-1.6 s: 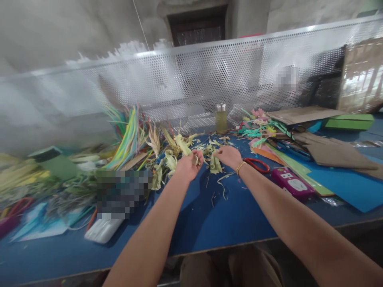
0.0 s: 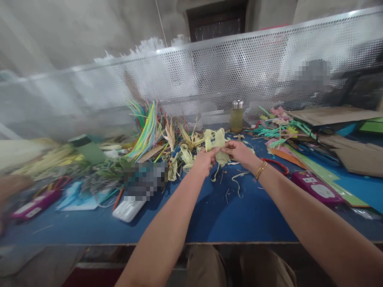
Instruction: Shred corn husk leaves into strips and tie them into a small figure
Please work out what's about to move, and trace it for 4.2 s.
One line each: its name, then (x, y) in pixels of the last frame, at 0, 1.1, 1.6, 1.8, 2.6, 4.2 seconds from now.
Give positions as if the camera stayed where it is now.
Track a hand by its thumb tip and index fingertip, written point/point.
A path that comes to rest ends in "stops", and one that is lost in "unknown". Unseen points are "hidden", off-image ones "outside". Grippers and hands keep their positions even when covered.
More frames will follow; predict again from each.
folded pale corn husk bundle: (208, 142) (205, 141) (209, 142) (210, 142) (209, 142) (219, 146)
left hand: (222, 148)/(216, 151) (217, 146)/(211, 151) (211, 143)/(210, 143) (210, 143)/(210, 143) (211, 142)/(211, 145) (222, 147)/(220, 149)
right hand: (220, 150)/(224, 151) (223, 146)/(225, 147) (216, 151)/(220, 155) (215, 157)/(218, 159) (215, 159)/(219, 160) unknown

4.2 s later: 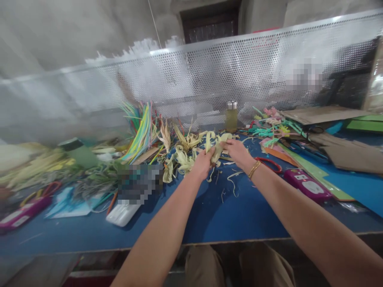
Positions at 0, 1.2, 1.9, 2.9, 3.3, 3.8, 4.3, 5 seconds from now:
folded pale corn husk bundle: (214, 147) (217, 151) (222, 152) (213, 146) (222, 146) (228, 151) (233, 156) (236, 156)
left hand: (217, 147)/(216, 150) (217, 149)/(222, 151) (224, 164)/(228, 159) (216, 156)/(218, 152) (224, 157)/(225, 158) (228, 165)/(228, 164) (231, 169)/(232, 169) (235, 162)/(230, 170)

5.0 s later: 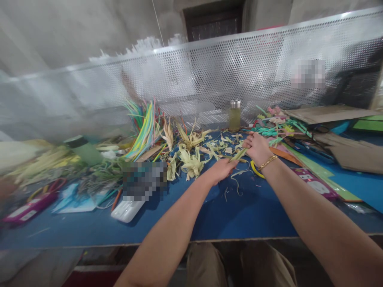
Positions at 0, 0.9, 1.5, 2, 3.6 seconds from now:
folded pale corn husk bundle: (239, 155) (223, 138) (221, 143) hidden (225, 139)
tangled clump of shredded corn husk: (192, 162) (192, 162) (192, 162) (187, 157) (210, 141)
left hand: (239, 161)/(234, 169) (222, 150)/(224, 158) (230, 159)/(230, 155) (217, 156)/(216, 153) (184, 138)/(179, 136)
right hand: (251, 135)/(252, 134) (256, 127)/(254, 131) (220, 150)/(224, 152) unknown

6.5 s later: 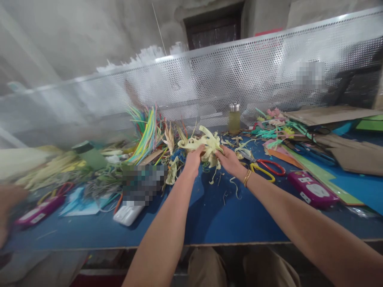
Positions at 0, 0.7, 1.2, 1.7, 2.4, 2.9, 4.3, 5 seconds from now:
folded pale corn husk bundle: (218, 147) (218, 149) (219, 143) (219, 141) (222, 140) (222, 142) (217, 124) (219, 139)
tangled clump of shredded corn husk: (205, 146) (203, 148) (206, 154) (209, 153) (209, 151) (208, 149) (189, 143) (199, 146)
left hand: (205, 144)/(206, 150) (213, 148)/(214, 150) (208, 146)/(211, 156) (208, 144)/(209, 159) (213, 149)/(209, 159) (215, 151)/(212, 162) (172, 134)/(177, 136) (222, 153)/(218, 155)
right hand: (214, 152)/(218, 157) (213, 151)/(219, 159) (216, 145)/(213, 155) (217, 144)/(209, 153) (218, 144)/(218, 154) (216, 150)/(220, 156) (210, 129)/(210, 131) (213, 149)/(218, 148)

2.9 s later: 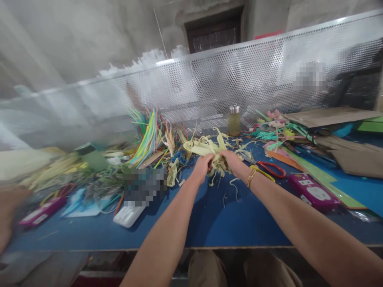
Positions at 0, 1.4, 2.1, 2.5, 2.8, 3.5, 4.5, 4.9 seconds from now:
folded pale corn husk bundle: (221, 144) (216, 126) (218, 141) (233, 139) (226, 145) (250, 132) (247, 138) (247, 141)
tangled clump of shredded corn husk: (208, 151) (188, 146) (198, 148) stops
left hand: (214, 154)/(212, 164) (171, 136)/(177, 139) (221, 155)/(217, 157) (208, 151)/(208, 150) unknown
right hand: (216, 152)/(220, 158) (210, 131)/(209, 133) (212, 151)/(217, 150) (224, 149)/(228, 149) (218, 153)/(223, 153) (241, 138)/(245, 140) unknown

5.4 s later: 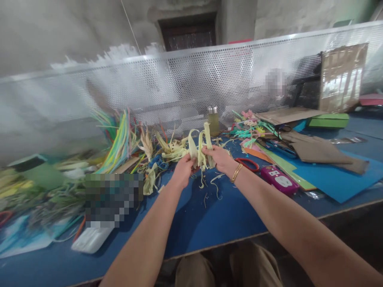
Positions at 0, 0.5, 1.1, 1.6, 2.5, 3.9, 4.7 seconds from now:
folded pale corn husk bundle: (208, 145) (202, 147) (203, 148) (198, 153) (202, 152) (189, 150) (191, 148)
right hand: (201, 150)/(203, 150) (201, 152)/(204, 152) (198, 155)/(201, 154) (201, 151)/(205, 150) (201, 151)/(205, 154) (215, 146)/(212, 141) (207, 143)/(204, 150)

